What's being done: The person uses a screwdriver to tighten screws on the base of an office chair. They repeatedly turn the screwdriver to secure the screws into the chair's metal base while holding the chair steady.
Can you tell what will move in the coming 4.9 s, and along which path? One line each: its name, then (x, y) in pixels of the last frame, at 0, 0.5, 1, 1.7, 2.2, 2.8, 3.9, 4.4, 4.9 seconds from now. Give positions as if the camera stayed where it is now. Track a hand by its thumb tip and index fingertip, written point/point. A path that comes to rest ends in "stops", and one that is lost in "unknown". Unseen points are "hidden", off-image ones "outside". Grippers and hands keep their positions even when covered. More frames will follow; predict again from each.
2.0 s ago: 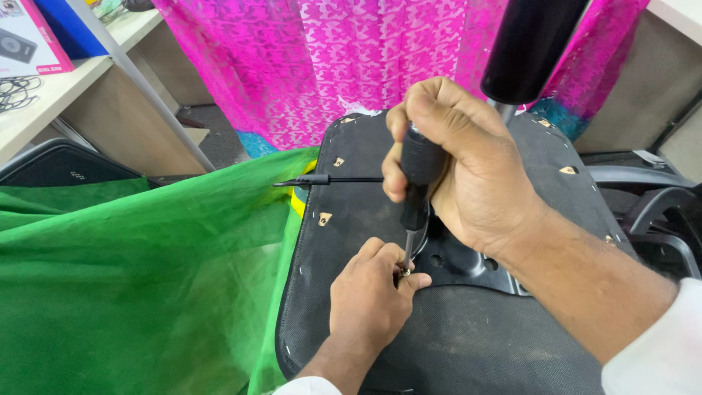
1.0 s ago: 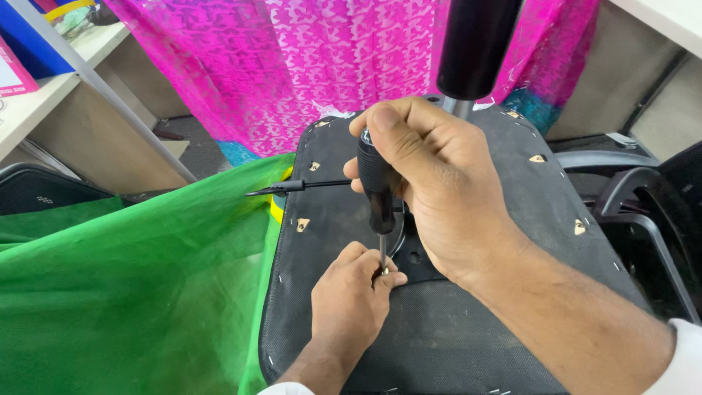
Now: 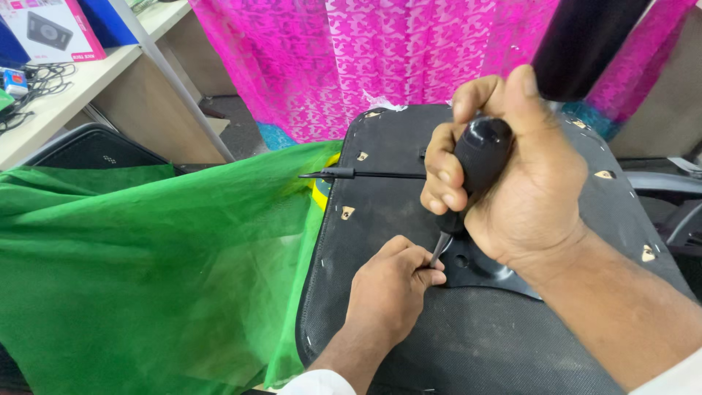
black-handled screwdriver: (460, 206) (457, 196) (447, 196) (439, 195) (446, 187) (441, 191) (482, 217) (492, 224) (600, 280)
left hand: (439, 272)/(434, 270) (452, 274)/(421, 273) (448, 276)/(423, 277) (445, 275)/(419, 273) (454, 278)/(427, 281) (443, 278)/(431, 277) (439, 272)/(425, 260) (447, 271)/(419, 272) (439, 269)/(420, 271)
right hand: (516, 68)/(459, 115) (497, 53)/(451, 113) (482, 60)/(434, 118) (475, 88)/(415, 141) (513, 70)/(444, 107) (498, 84)/(434, 105) (533, 135)/(438, 189) (519, 134)/(484, 192) (644, 222)/(579, 264)

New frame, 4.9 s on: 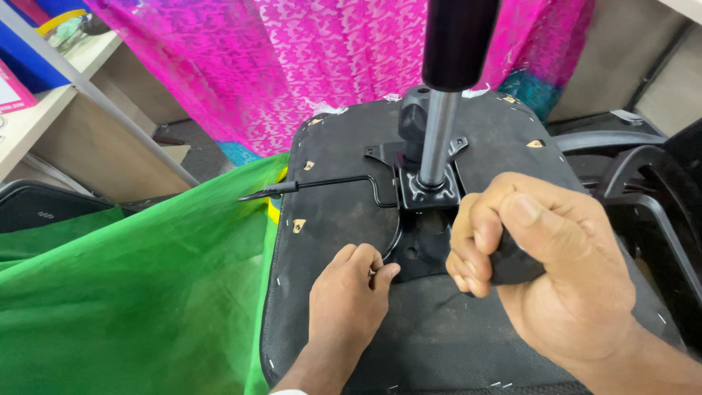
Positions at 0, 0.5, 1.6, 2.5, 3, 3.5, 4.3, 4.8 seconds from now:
black-handled screwdriver: (505, 263) (516, 265) (466, 281) (478, 297) outside outside (686, 309) outside
metal screw with washer: (372, 272) hidden hidden hidden outside outside (629, 341) (691, 230)
left hand: (395, 267)/(377, 271) (388, 267)/(381, 269) (370, 266)/(369, 289) (391, 310)/(383, 329) outside outside (634, 359)/(646, 354) (690, 238)/(690, 219)
right hand: (530, 204)/(489, 251) (538, 215)/(489, 262) (480, 236)/(443, 276) (505, 244)/(476, 259) outside outside (639, 357)/(645, 359) outside

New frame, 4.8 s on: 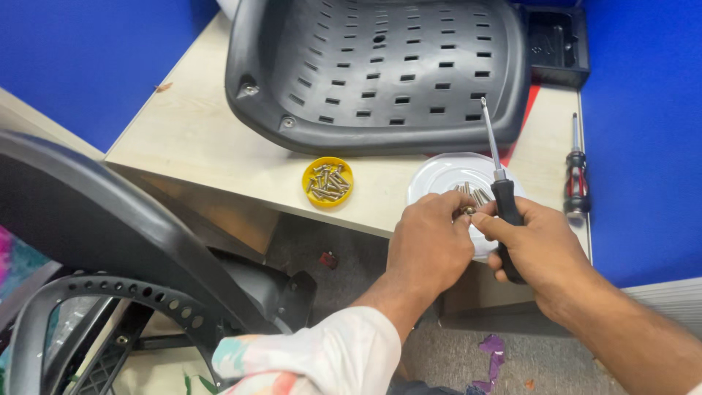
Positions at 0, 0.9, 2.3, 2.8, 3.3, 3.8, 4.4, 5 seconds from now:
black-handled screwdriver: (502, 191) (496, 162) (434, 189) (428, 176) (414, 147) (394, 138) (381, 126) (375, 128)
metal screw with washer: (467, 211) (479, 187) hidden hidden hidden hidden hidden hidden
metal screw with washer: (333, 275) (333, 275) (333, 275) (342, 234) (350, 198) (358, 165) stops
left hand: (463, 216)/(466, 203) (448, 188)/(460, 180) (367, 177)/(370, 172) (373, 193)/(369, 193) (377, 197)/(369, 199) (379, 193)/(368, 192) stops
right hand: (475, 216)/(477, 222) (466, 192)/(466, 188) (456, 205)/(442, 181) (443, 181)/(428, 167) (410, 107)/(420, 118) (396, 137)/(428, 103) (357, 58)/(378, 68) (385, 55)/(381, 69)

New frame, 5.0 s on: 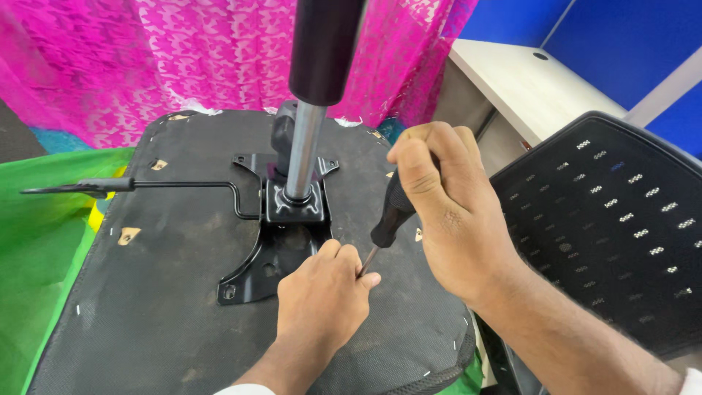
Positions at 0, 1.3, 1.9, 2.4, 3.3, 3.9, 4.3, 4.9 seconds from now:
black-handled screwdriver: (387, 227) (416, 255) (414, 262) (426, 273) (434, 255) (435, 249) (420, 204) (420, 226)
right hand: (411, 148)/(401, 156) (437, 160)/(423, 222) (426, 164)/(416, 227) (437, 190)/(426, 252) (447, 165)/(438, 224) (450, 160)/(437, 217) (372, 177)/(391, 180) (429, 156)/(417, 146)

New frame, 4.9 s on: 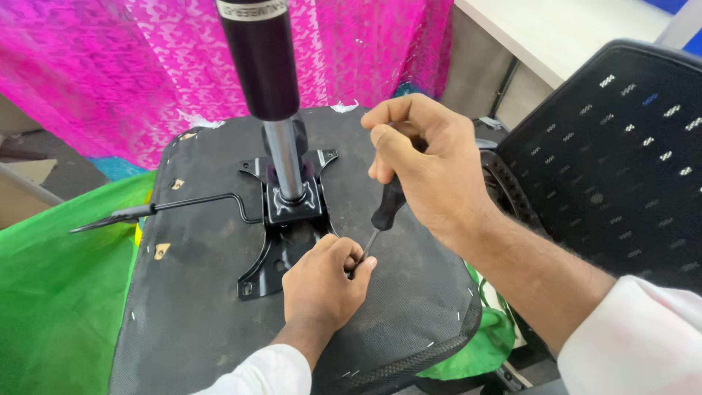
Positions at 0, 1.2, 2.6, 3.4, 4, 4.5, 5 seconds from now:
black-handled screwdriver: (387, 211) (366, 213) (369, 217) (371, 202) (354, 217) (401, 221) (378, 194)
left hand: (369, 264)/(354, 267) (367, 264)/(363, 262) (371, 267)/(365, 257) (368, 282)/(358, 272) (369, 268)/(361, 259) (373, 272)/(355, 270) (379, 265)/(363, 262)
right hand: (383, 141)/(371, 133) (351, 143)/(374, 123) (374, 122)/(354, 127) (391, 108)/(373, 141) (337, 161)/(341, 155) (439, 104)/(428, 148) (381, 118)/(381, 126)

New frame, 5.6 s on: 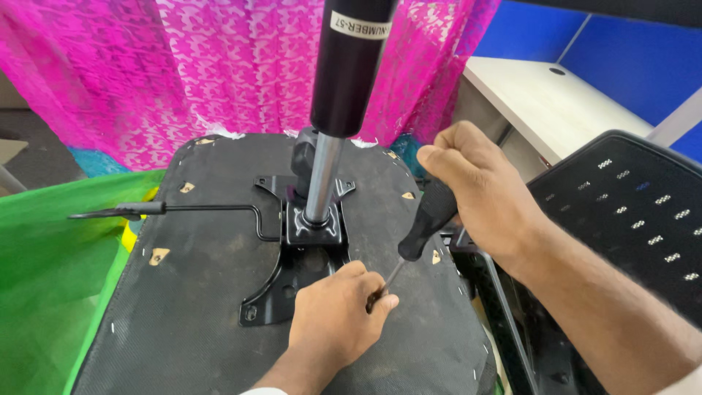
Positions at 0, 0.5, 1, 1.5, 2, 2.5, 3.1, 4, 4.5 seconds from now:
black-handled screwdriver: (416, 241) (418, 244) (402, 237) (413, 248) (400, 231) (431, 262) (428, 229) (419, 232) (417, 249)
metal screw with washer: (376, 297) (378, 296) (378, 301) (379, 297) (378, 299) hidden hidden (385, 284) (381, 290)
left hand: (394, 301)/(373, 305) (398, 301)/(380, 304) (396, 303)/(375, 308) (393, 307)/(377, 304) (391, 298)/(371, 306) (394, 294)/(379, 298) (392, 295)/(382, 294) stops
right hand: (419, 149)/(427, 165) (448, 139)/(433, 140) (421, 139)/(422, 153) (426, 161)/(417, 174) (394, 191)/(412, 186) (418, 254)/(428, 247) (415, 233)/(412, 239) (447, 189)/(449, 152) (433, 215)/(436, 174)

